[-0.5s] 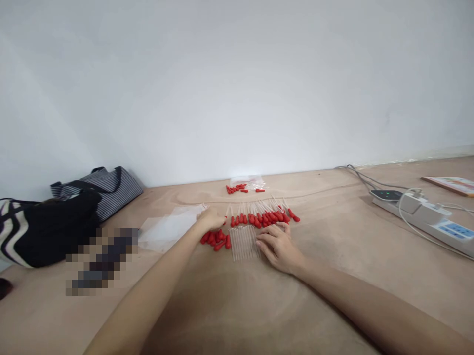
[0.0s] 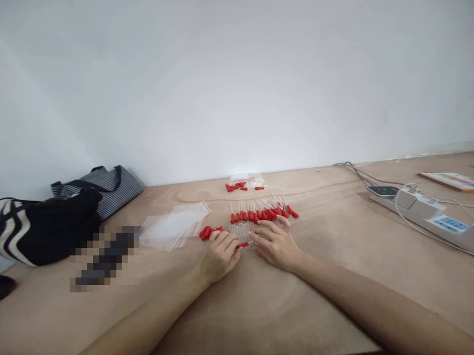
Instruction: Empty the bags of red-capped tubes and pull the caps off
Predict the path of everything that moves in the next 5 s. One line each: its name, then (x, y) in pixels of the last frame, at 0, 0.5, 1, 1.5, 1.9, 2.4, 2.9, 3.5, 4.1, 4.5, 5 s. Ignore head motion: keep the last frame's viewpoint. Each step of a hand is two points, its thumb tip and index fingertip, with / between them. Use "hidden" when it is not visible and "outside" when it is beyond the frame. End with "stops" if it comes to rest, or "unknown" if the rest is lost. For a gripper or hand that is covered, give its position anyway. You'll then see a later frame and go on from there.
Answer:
red rubber cap: (244, 245) (246, 243) (247, 246) (214, 222) (203, 229) (206, 243) (202, 249) stops
clear glass tube: (253, 242) (255, 242) (256, 246) (261, 228) (258, 238) (258, 239) hidden hidden hidden hidden hidden
red rubber cap: (233, 219) (233, 219) (233, 219) (233, 219) (233, 219) (233, 219) (233, 219) (230, 216) (246, 245) (247, 248) (247, 249)
clear glass tube: (232, 207) (232, 207) (232, 207) (232, 207) (232, 207) (232, 207) (232, 207) (239, 209) (255, 244) (255, 246) (256, 249)
left hand: (240, 246)/(240, 248) (247, 243)/(246, 246) (246, 246)/(243, 250) (212, 224)/(216, 224) (209, 229)/(207, 231) (205, 246)/(202, 247) (227, 217)/(221, 224) (229, 219)/(229, 220) (243, 245)/(242, 247) (242, 246)/(241, 250) (234, 248)/(239, 251)
right hand: (255, 245)/(248, 237) (259, 242)/(253, 245) (258, 245)/(254, 248) (269, 230)/(262, 230) (265, 234)/(261, 231) (263, 231)/(260, 234) (265, 236)/(260, 238) (263, 234)/(259, 228) (257, 242)/(252, 246) (257, 246)/(255, 250) (259, 248)/(259, 253)

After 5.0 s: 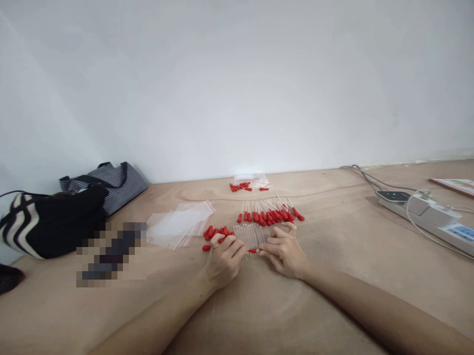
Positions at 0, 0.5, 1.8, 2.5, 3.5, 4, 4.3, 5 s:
red rubber cap: (252, 250) (216, 241) (216, 251) hidden hidden hidden hidden hidden
clear glass tube: (261, 250) (269, 231) (267, 241) hidden hidden hidden hidden hidden
red rubber cap: (240, 218) (240, 218) (240, 218) (238, 228) (224, 239) (215, 252) (215, 246) (216, 241)
clear glass tube: (242, 206) (242, 206) (242, 206) (255, 219) (269, 230) (270, 239) stops
left hand: (238, 248)/(243, 252) (216, 245)/(224, 240) (224, 224)/(223, 227) (237, 228)/(234, 229) (225, 238)/(228, 239) (214, 255)/(214, 254) (214, 247)/(213, 252) (217, 241)/(214, 238)
right hand: (264, 249)/(264, 255) (279, 237)/(267, 230) (272, 234)/(265, 235) (272, 233)/(266, 223) (277, 230)/(271, 228) (281, 234)/(270, 234) (274, 237)/(265, 238) (275, 237)/(267, 237)

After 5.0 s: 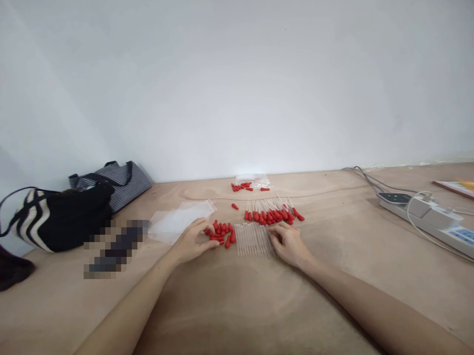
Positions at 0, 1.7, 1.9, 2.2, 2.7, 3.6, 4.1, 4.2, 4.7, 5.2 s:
red rubber cap: (246, 216) hidden (244, 215) (239, 224) (250, 245) (237, 233) (206, 230) (208, 231) (219, 221) hidden
clear glass tube: (247, 205) hidden (245, 204) (254, 220) (260, 244) (269, 229) (273, 236) (272, 237) (272, 238) hidden
right hand: (275, 236)/(266, 235) (272, 237)/(265, 237) (273, 236)/(265, 236) (271, 230)/(269, 217) (262, 245)/(251, 245) (279, 231)/(271, 230) (281, 234)/(272, 234) (278, 233)/(271, 233) stops

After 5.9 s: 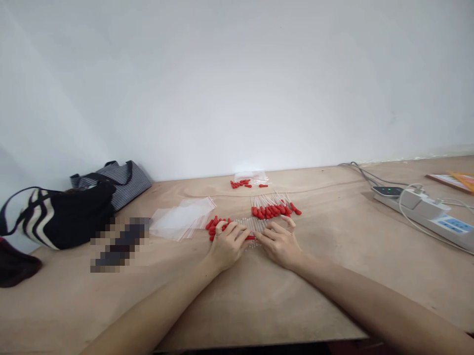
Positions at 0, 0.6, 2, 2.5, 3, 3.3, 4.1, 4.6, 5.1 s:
red rubber cap: (250, 238) (254, 246) (225, 202) (223, 214) (223, 214) (223, 214) (223, 214) (223, 214) hidden
clear glass tube: (260, 237) (263, 246) (273, 229) (275, 231) hidden hidden hidden hidden hidden
red rubber cap: (254, 211) (254, 211) (254, 211) (250, 216) (245, 223) (241, 227) (252, 241) (209, 218) (223, 211)
clear glass tube: (253, 200) (253, 200) (253, 200) (254, 207) (255, 217) (256, 225) (260, 241) (282, 222) (279, 230)
left hand: (250, 238)/(249, 236) (245, 247)/(250, 249) (235, 206)/(233, 208) unknown
right hand: (261, 237)/(253, 236) (264, 245)/(257, 246) (279, 227)/(271, 225) (280, 222)/(275, 218) (279, 222)/(273, 223) (267, 229)/(264, 219) (262, 240)/(257, 241) (282, 224)/(276, 225) (287, 227)/(280, 230)

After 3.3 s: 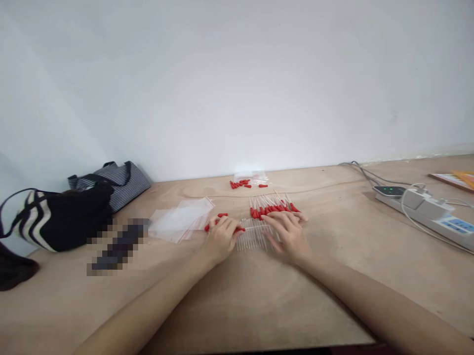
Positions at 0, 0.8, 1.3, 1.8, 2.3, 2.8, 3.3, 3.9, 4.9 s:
red rubber cap: (241, 229) (252, 243) (208, 219) (222, 212) (222, 216) hidden hidden hidden hidden
clear glass tube: (256, 227) (260, 243) (282, 224) (279, 232) (276, 234) hidden hidden hidden hidden
red rubber cap: hidden (255, 215) (255, 215) (255, 215) (254, 213) (245, 222) (251, 240) (216, 224) (231, 207)
clear glass tube: hidden hidden hidden hidden (254, 202) (257, 211) (260, 238) (282, 222) (280, 233)
left hand: (242, 229)/(240, 232) (243, 242)/(247, 246) (218, 218)/(222, 221) (228, 214)/(224, 214) (260, 212)/(251, 218) (248, 222)/(243, 226) (252, 240)/(250, 237) (219, 221)/(221, 222) (241, 209)/(236, 211)
right hand: (267, 230)/(263, 220) (262, 241)/(257, 243) (282, 225)/(276, 226) (288, 228)/(280, 231) (279, 228)/(272, 226) (275, 224)/(268, 216) (264, 237)/(256, 236) (286, 222)/(278, 222) (284, 226)/(277, 225)

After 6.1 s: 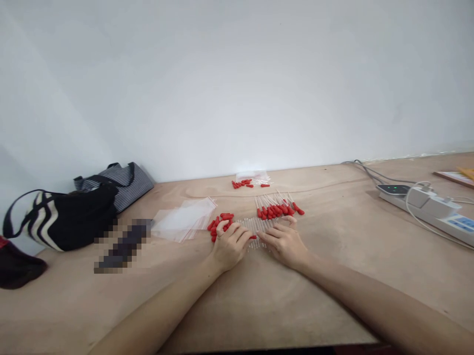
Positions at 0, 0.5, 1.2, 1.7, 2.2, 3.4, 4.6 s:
red rubber cap: (253, 238) (254, 243) (226, 205) (223, 202) (224, 206) stops
clear glass tube: (262, 237) (263, 243) (285, 224) (283, 232) (284, 232) hidden hidden
red rubber cap: (259, 213) (259, 213) (259, 213) (259, 213) (259, 213) (250, 241) (213, 203)
clear glass tube: (257, 202) (257, 202) (257, 202) (257, 202) (257, 201) (260, 239) (283, 228)
left hand: (252, 237)/(251, 237) (249, 241)/(250, 244) (224, 206)/(226, 205) (228, 204)/(225, 209) (261, 210)/(257, 213) (249, 240)/(245, 244) (221, 203)/(219, 207)
right hand: (265, 237)/(256, 236) (269, 239)/(259, 242) (294, 226)/(285, 228) (287, 229)/(285, 237) (287, 221)/(283, 222) (266, 238)/(257, 242) (290, 228)/(285, 233)

